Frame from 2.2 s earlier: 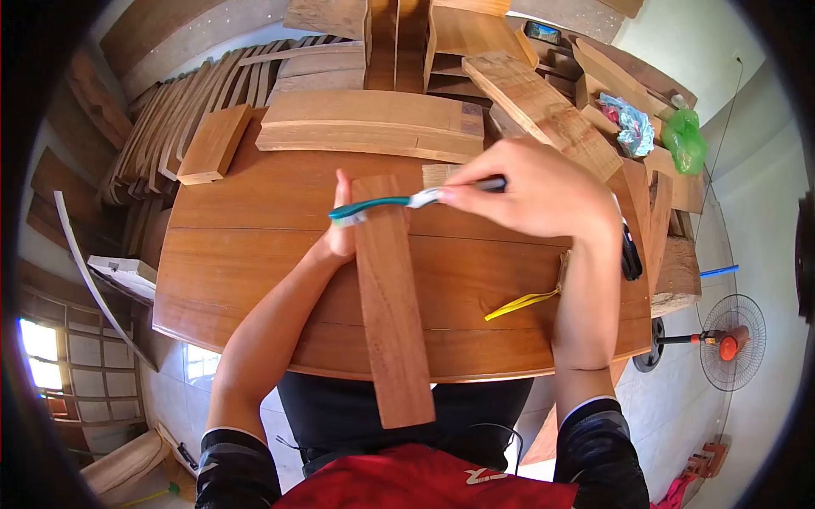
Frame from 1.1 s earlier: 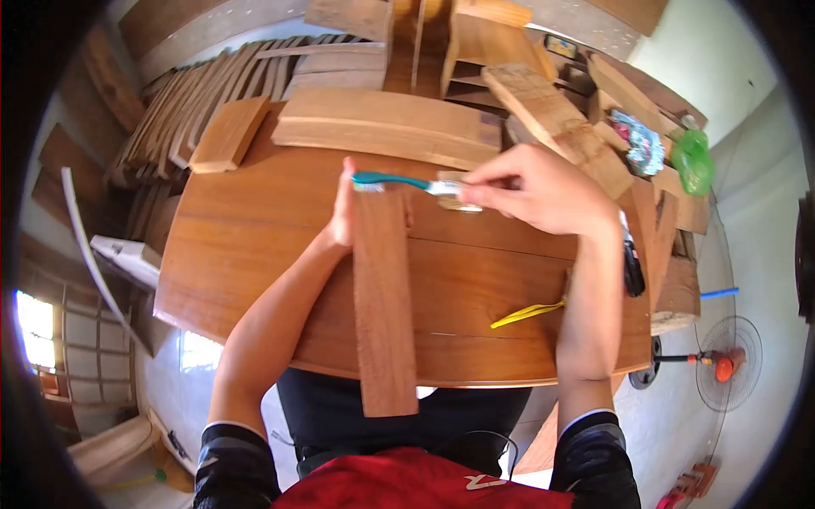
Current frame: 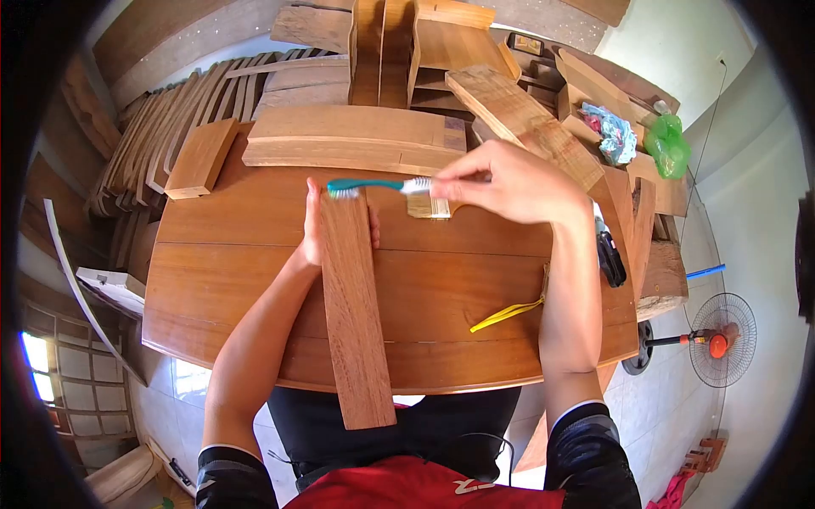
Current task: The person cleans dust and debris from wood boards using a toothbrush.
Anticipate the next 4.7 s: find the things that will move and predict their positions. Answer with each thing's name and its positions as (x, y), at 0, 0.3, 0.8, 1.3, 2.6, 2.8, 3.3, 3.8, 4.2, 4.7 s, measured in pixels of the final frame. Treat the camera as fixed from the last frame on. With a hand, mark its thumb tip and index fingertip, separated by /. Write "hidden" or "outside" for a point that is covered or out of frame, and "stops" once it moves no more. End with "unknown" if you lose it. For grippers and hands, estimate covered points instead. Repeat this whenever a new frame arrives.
teal and white toothbrush: (410, 186) (408, 193) (399, 185) (408, 188) (415, 184) (420, 192) (404, 182) (404, 191) (394, 231) (402, 209)
right hand: (437, 200)/(433, 190) (438, 208)/(437, 199) (428, 206)/(425, 194) (435, 202)/(433, 191) (447, 193)/(445, 186) (452, 196)/(445, 184) (437, 195)/(431, 184) (434, 199)/(429, 191) (432, 238)/(424, 227) (437, 215)/(431, 208)

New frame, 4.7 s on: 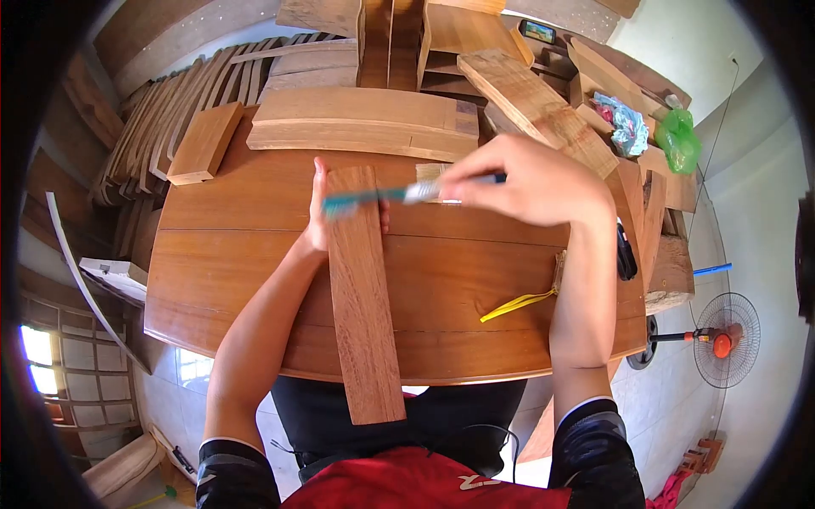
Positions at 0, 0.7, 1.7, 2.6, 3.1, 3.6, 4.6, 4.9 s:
teal and white toothbrush: (414, 192) (422, 190) (402, 169) (412, 177) (408, 201) (407, 259) (404, 198) (402, 187)
right hand: (451, 200)/(444, 192) (459, 201)/(461, 195) (429, 181)/(430, 173) (440, 179)/(437, 174) (437, 202)/(439, 201) (429, 233)/(438, 231) (427, 207)/(452, 207) (425, 215)/(443, 210)

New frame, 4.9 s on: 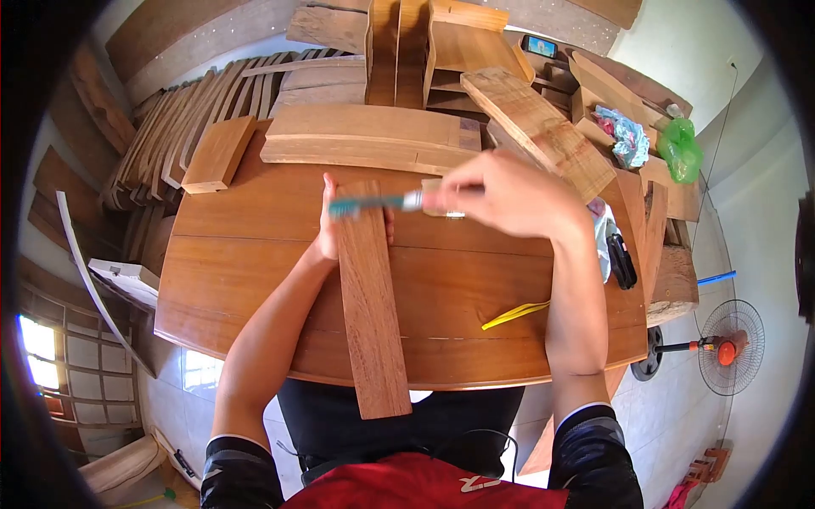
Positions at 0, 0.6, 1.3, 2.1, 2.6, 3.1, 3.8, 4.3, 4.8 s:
teal and white toothbrush: (407, 201) (397, 225) (415, 230) (416, 257) (424, 257) (418, 273) (418, 215) (416, 256) (415, 252)
right hand: (428, 228)/(446, 223) (421, 232)/(438, 226) (435, 233)/(453, 231) (437, 245)/(456, 239) (446, 253)/(464, 246) (442, 274)/(468, 260) (440, 221)/(458, 215) (437, 250)/(454, 239) (438, 249)/(458, 242)

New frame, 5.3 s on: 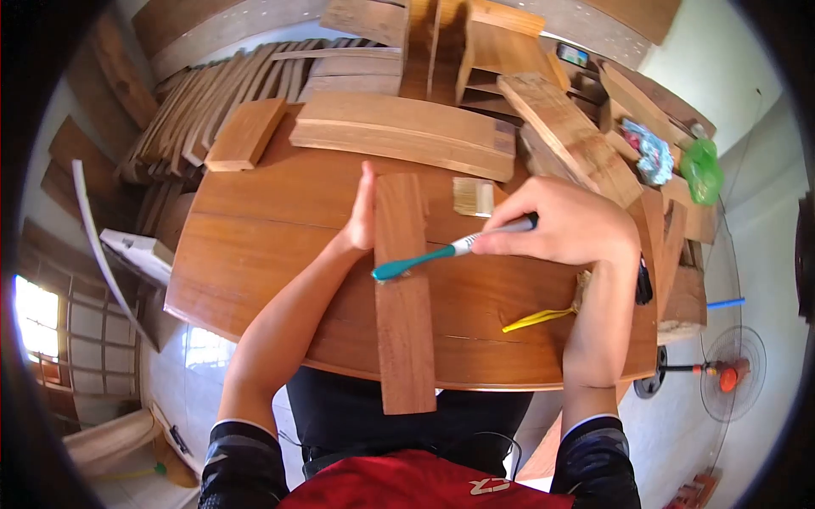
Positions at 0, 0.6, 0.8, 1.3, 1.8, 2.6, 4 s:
teal and white toothbrush: (457, 248) (439, 201) (434, 208) (469, 186) (488, 180) (458, 207) (453, 200)
right hand: (486, 237)/(492, 233) (462, 207)/(474, 205) (459, 206)/(476, 202) (486, 193)/(499, 199) (505, 190)/(521, 196) (478, 214)/(498, 217) (476, 211)/(485, 206)

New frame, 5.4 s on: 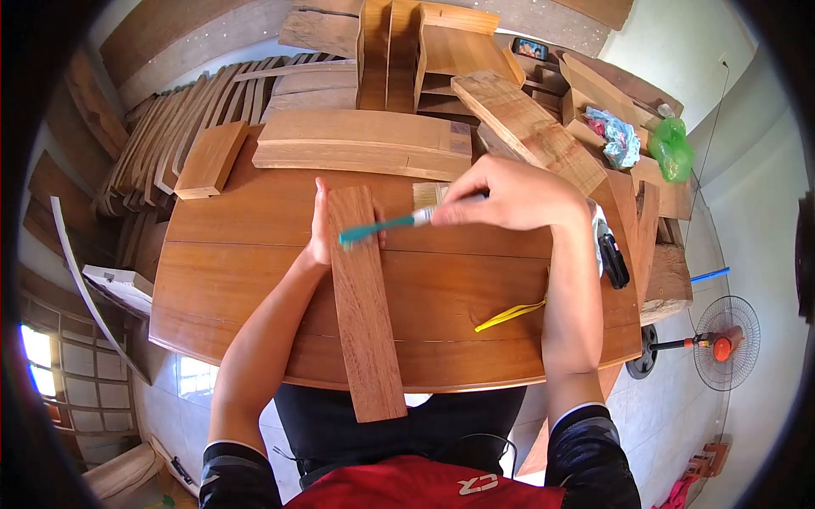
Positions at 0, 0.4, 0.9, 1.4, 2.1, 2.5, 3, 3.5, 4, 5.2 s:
teal and white toothbrush: (416, 219) (417, 209) (420, 198) (422, 198) (419, 240) (422, 196) (418, 248) (401, 263) (406, 205) (392, 219)
right hand: (438, 228)/(446, 221) (440, 215)/(448, 213) (437, 206)/(452, 209) (434, 204)/(447, 207) (443, 242)/(457, 233) (442, 207)/(445, 203) (444, 251)/(451, 241) (429, 262)/(438, 253) (429, 224)/(442, 217) (420, 229)/(433, 224)

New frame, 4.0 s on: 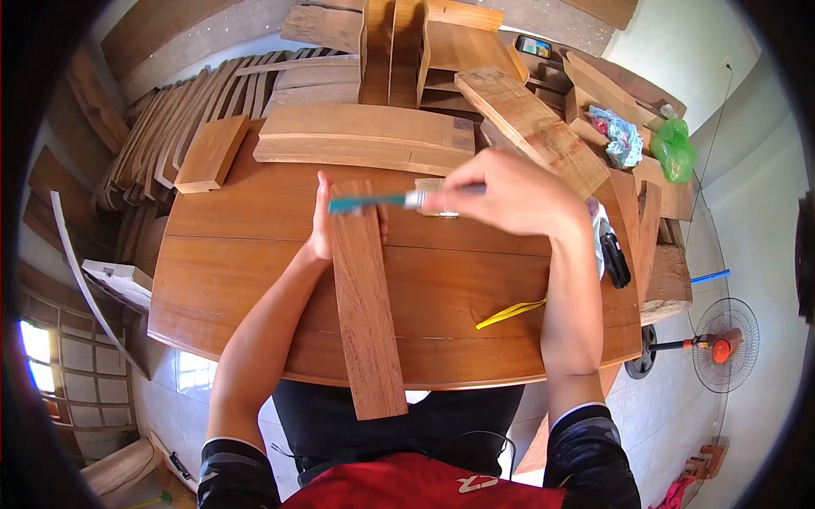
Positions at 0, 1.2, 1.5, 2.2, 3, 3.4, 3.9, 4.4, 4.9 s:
teal and white toothbrush: (409, 200) (395, 214) (401, 226) (427, 208) (439, 230) (443, 226) (429, 226) (400, 306) (404, 242)
right hand: (432, 219)/(445, 212) (423, 225)/(436, 219) (429, 237)/(441, 229) (444, 215)/(453, 209) (463, 235)/(466, 225) (467, 236)/(470, 222) (448, 235)/(454, 225) (427, 302)/(445, 283) (428, 270)/(441, 255)

